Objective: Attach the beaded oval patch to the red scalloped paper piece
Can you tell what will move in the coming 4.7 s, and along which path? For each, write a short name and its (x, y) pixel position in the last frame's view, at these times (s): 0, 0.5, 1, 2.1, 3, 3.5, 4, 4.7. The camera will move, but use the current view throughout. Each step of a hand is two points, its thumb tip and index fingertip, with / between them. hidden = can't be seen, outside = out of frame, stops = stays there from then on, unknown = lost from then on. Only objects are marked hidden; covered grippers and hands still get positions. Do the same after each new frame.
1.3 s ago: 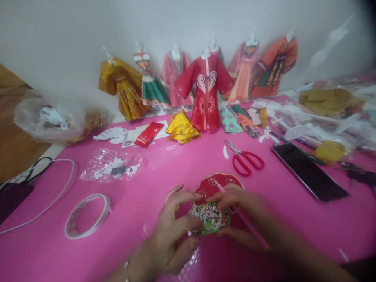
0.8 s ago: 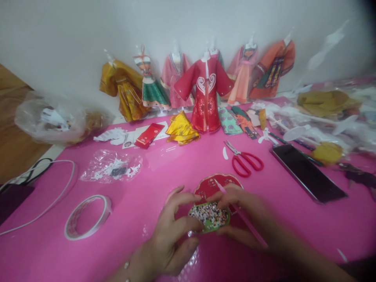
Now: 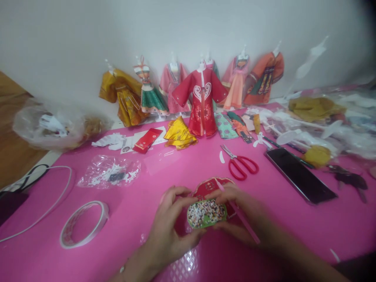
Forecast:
pink picker pen: (237, 210) (240, 203) (255, 215) (233, 212) stops
right hand: (218, 228)/(217, 206) (224, 218)/(220, 199) (227, 213)/(218, 212) (219, 219)/(215, 221) (218, 221)/(217, 224) stops

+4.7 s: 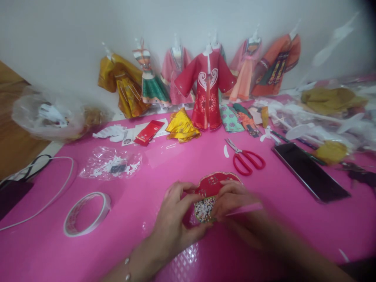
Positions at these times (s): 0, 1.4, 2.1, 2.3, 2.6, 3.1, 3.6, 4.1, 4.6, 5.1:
green oval tray of beads: (207, 209) (206, 203) (195, 188) (194, 187) (195, 186) stops
pink picker pen: (240, 210) (236, 202) (227, 196) (226, 196) (225, 198) stops
left hand: (209, 221)/(205, 198) (204, 212)/(201, 194) (192, 195)/(186, 183) (192, 195)/(186, 183) stops
right hand: (223, 216)/(220, 221) (224, 209)/(223, 207) (219, 208)/(217, 206) (220, 209)/(218, 209) (219, 208)/(216, 210) (218, 208)/(216, 209) stops

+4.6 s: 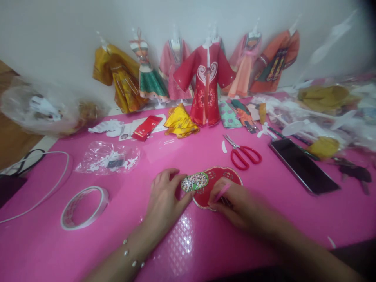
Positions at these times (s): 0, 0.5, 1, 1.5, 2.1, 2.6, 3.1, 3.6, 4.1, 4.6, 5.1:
green oval tray of beads: (195, 182) (195, 182) (202, 190) (203, 200) stops
pink picker pen: (221, 193) (221, 193) (234, 190) (235, 200) (232, 200) stops
left hand: (190, 190)/(187, 176) (190, 190)/(187, 177) (198, 199)/(195, 184) (203, 209)/(202, 192) stops
right hand: (214, 202)/(213, 203) (215, 203)/(214, 204) (222, 197)/(223, 194) (217, 203)/(215, 207) (216, 203)/(214, 207) (216, 202)/(215, 208) (216, 203)/(213, 207) (216, 203)/(214, 207) (216, 204)/(214, 209) stops

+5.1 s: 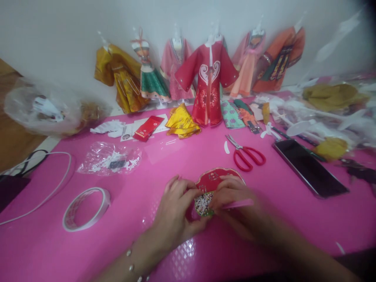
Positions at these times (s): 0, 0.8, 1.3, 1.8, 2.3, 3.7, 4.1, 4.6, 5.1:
green oval tray of beads: (206, 204) (206, 204) (206, 204) (206, 204) (206, 204) (207, 201) (207, 201) (207, 201) (205, 196)
pink picker pen: (234, 204) (234, 205) (234, 202) (234, 203) (234, 204) (237, 198) (236, 198) (237, 199) (238, 194)
left hand: (206, 214)/(205, 195) (208, 214)/(206, 195) (208, 214)/(206, 195) (208, 214)/(206, 195) (208, 215)/(206, 195) (206, 211)/(204, 193) (206, 211)/(204, 193) (207, 212)/(204, 194) (203, 205)/(200, 188)
right hand: (219, 208)/(217, 213) (219, 209)/(217, 214) (218, 206)/(218, 211) (218, 207)/(218, 211) (219, 207)/(219, 212) (223, 204)/(221, 207) (222, 205)/(221, 208) (222, 204)/(220, 209) (221, 201)/(223, 201)

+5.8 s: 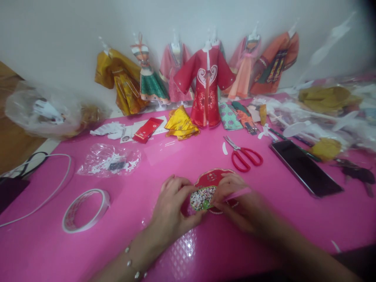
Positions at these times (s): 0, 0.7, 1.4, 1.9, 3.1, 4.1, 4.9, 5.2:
green oval tray of beads: (204, 198) (204, 199) (195, 186) (196, 185) (196, 187) (197, 186) (201, 196) (204, 201)
pink picker pen: (233, 196) (232, 196) (230, 192) (224, 194) (221, 195) (220, 196) (256, 186) (230, 190)
left hand: (203, 208)/(200, 190) (203, 208)/(201, 191) (192, 193)/(188, 182) (192, 193)/(188, 182) (193, 194)/(189, 183) (194, 194)/(190, 184) (198, 204)/(195, 189) (199, 209)/(198, 194)
right hand: (218, 201)/(217, 204) (217, 201)/(217, 205) (219, 204)/(218, 204) (216, 204)/(214, 206) (215, 205)/(213, 206) (214, 206)/(212, 208) (239, 188)/(234, 183) (218, 210)/(213, 185)

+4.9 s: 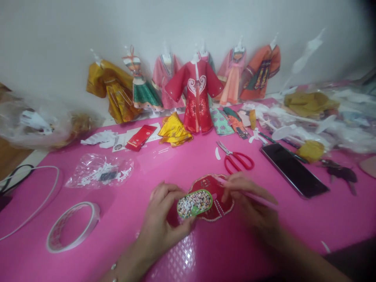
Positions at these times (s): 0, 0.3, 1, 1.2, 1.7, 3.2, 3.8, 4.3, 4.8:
green oval tray of beads: (194, 204) (197, 210) (199, 215) (199, 215) (199, 218) (199, 220) (200, 212) (203, 214) (199, 214)
pink picker pen: (246, 193) (222, 197) (222, 204) (222, 204) (221, 205) (222, 205) (223, 198) (233, 203) (226, 209)
left hand: (192, 213)/(189, 198) (193, 218)/(191, 202) (202, 265)/(196, 219) (209, 265)/(204, 226) (199, 256)/(204, 219) (185, 245)/(192, 222) (194, 220)/(195, 200) (196, 223)/(199, 203) (199, 222)/(200, 204)
right hand: (230, 194)/(224, 190) (211, 218)/(205, 193) (211, 223)/(205, 200) (211, 225)/(205, 200) (211, 225)/(205, 201) (210, 226)/(206, 204) (212, 219)/(206, 196) (221, 209)/(211, 207) (210, 216)/(207, 219)

